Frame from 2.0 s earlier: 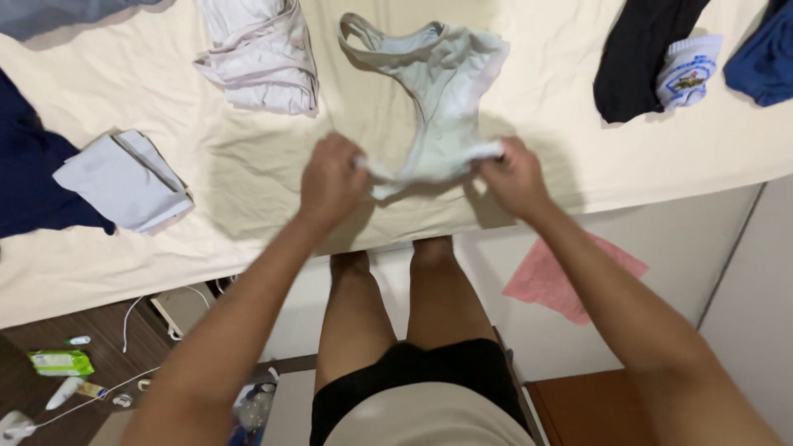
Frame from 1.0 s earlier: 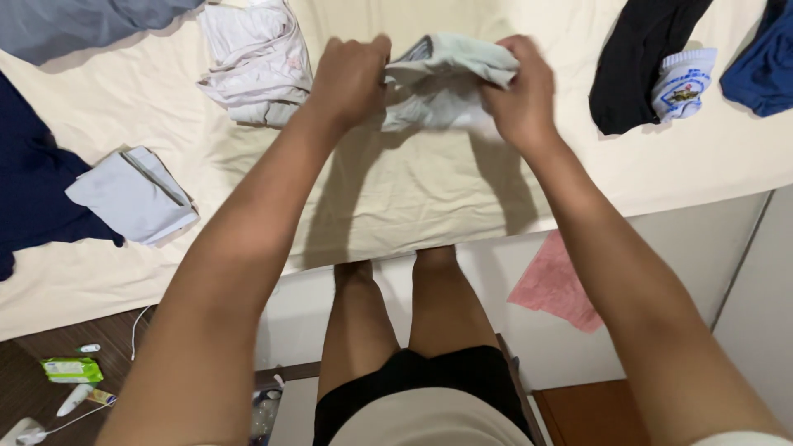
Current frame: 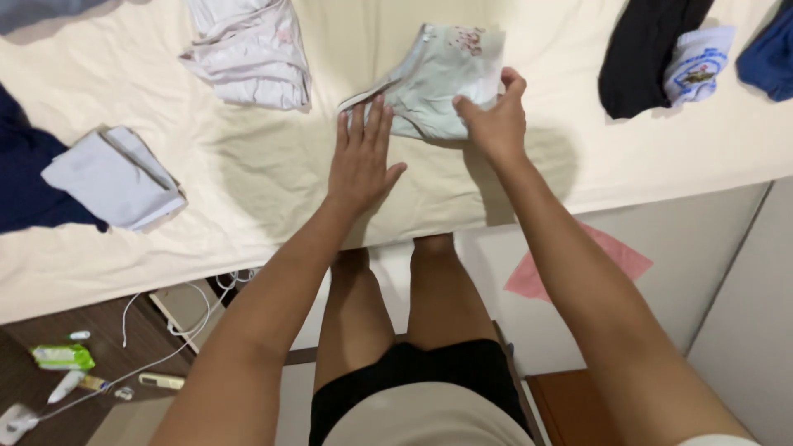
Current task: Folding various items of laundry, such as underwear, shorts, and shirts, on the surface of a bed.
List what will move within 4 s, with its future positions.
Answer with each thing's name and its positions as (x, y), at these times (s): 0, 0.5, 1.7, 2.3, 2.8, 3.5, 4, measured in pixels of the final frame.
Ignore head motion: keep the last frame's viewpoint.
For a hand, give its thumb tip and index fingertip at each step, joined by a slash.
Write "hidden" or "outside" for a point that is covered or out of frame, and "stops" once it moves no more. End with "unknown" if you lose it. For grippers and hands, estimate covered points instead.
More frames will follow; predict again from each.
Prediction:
pale green sports bra with floral print: (440, 87) (368, 81) (274, 74) (218, 37) (196, 23) (234, 45) (237, 55)
left hand: (411, 167)/(386, 106) (334, 97)/(344, 101) (320, 139)/(324, 128) (243, 160)/(261, 159) (134, 211)/(166, 209) outside/(40, 287) (272, 193)/(277, 206)
right hand: (462, 100)/(504, 74) (364, 144)/(374, 96) (326, 78)/(323, 74) (281, 107)/(235, 62) (268, 91)/(229, 44) (247, 35)/(228, 24) (248, 25)/(220, 12)

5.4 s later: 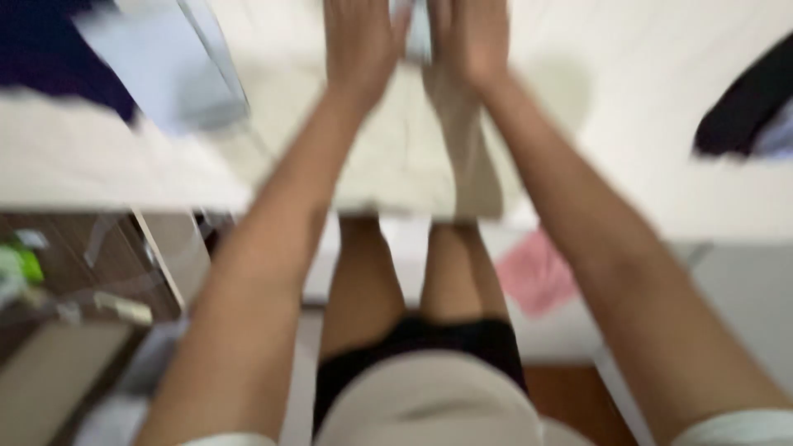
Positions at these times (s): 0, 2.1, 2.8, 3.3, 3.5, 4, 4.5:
bundle of red shirt and white clothing: hidden hidden outside outside (769, 199) (711, 205) (711, 205)
black underwear: hidden hidden hidden outside (614, 142) (592, 144) (701, 430)

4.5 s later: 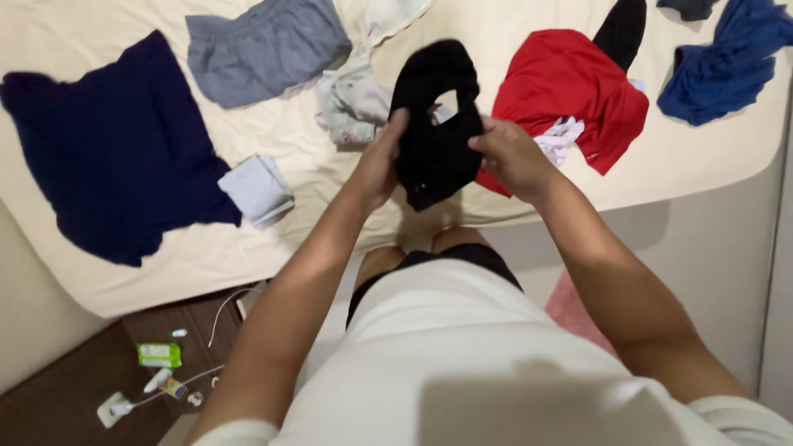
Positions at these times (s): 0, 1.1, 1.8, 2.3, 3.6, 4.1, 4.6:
black underwear: (436, 124) (578, 183) (231, 314) (209, 314) (370, 199) (362, 226) (321, 244)
left hand: (403, 122)/(422, 121) (511, 186)/(517, 154) (297, 218)/(266, 220) (178, 262)/(189, 250) (272, 177)/(271, 163) (338, 225)/(340, 204) (232, 245)/(229, 236)
right hand: (474, 140)/(456, 133) (634, 145)/(636, 163) (309, 263)/(302, 216) (404, 220)/(396, 217) (468, 203)/(474, 208) (385, 223)/(389, 205) (411, 223)/(407, 208)

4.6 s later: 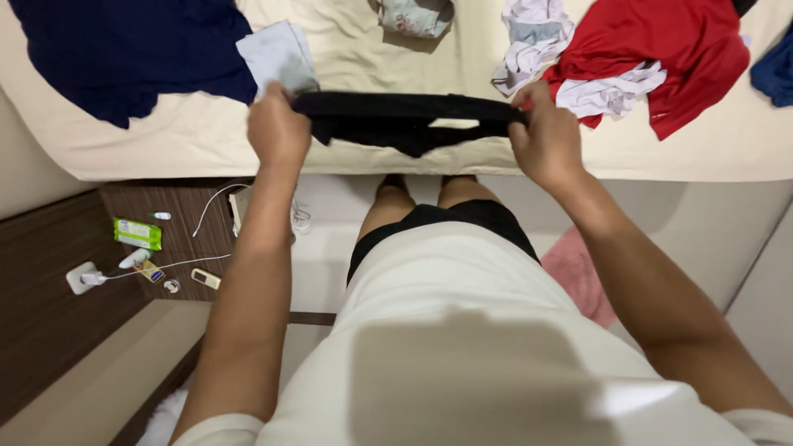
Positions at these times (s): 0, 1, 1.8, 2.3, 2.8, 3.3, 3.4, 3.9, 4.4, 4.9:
black underwear: (411, 121) (407, 161) (402, 101) (410, 103) (431, 93) (428, 102) (432, 104) (418, 88) (431, 86) (437, 96)
left hand: (292, 109)/(290, 97) (339, 205)/(336, 191) (337, 164)/(345, 140) (364, 94)/(355, 101) (419, 88)/(409, 92) (425, 87)/(415, 67) (429, 92)/(424, 72) (401, 89)/(396, 83) (434, 128)/(433, 108) (426, 113)/(420, 106)
right hand: (511, 123)/(515, 102) (488, 190)/(493, 176) (484, 153)/(489, 126) (467, 84)/(478, 92) (457, 84)/(468, 82) (446, 108)/(437, 100) (463, 112)/(458, 108) (433, 109)/(423, 112) (474, 116)/(470, 132) (441, 115)/(447, 114)

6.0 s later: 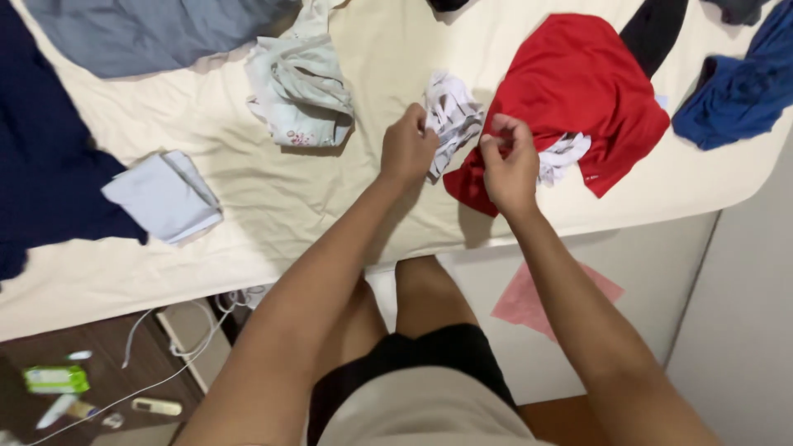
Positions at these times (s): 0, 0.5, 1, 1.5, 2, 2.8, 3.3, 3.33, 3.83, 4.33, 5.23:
pale lilac underwear: (451, 118) outside outside outside hidden hidden hidden hidden hidden hidden hidden
left hand: (425, 131)/(420, 131) (394, 260)/(400, 256) (305, 245)/(323, 241) (349, 412)/(346, 397) outside unknown
right hand: (484, 137)/(493, 120) (455, 266)/(455, 255) (582, 444)/(527, 432) (550, 380)/(549, 334) outside unknown

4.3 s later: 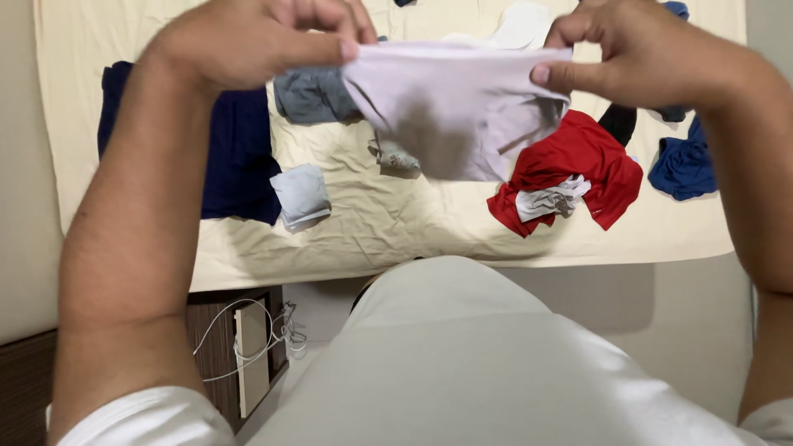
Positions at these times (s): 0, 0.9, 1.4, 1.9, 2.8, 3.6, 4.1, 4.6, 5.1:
pale lilac underwear: (456, 105) (477, 39) (401, 52) (457, 90) (464, 95) (461, 156) (448, 176) (449, 187) (437, 246)
left hand: (356, 59)/(352, 74) outside/(350, 1) outside (432, 11)/(407, 11) (345, 56)/(342, 63) (360, 179)/(363, 173) (369, 179)/(359, 178) (379, 198)/(380, 190) (392, 287)/(396, 283)
right hand: (539, 76)/(554, 74) outside (444, 53)/(470, 10) (427, 31)/(432, 48) (577, 92)/(570, 87) (570, 121)/(578, 117) (531, 175)/(540, 170) (526, 187)/(518, 189) (484, 268)/(482, 267)

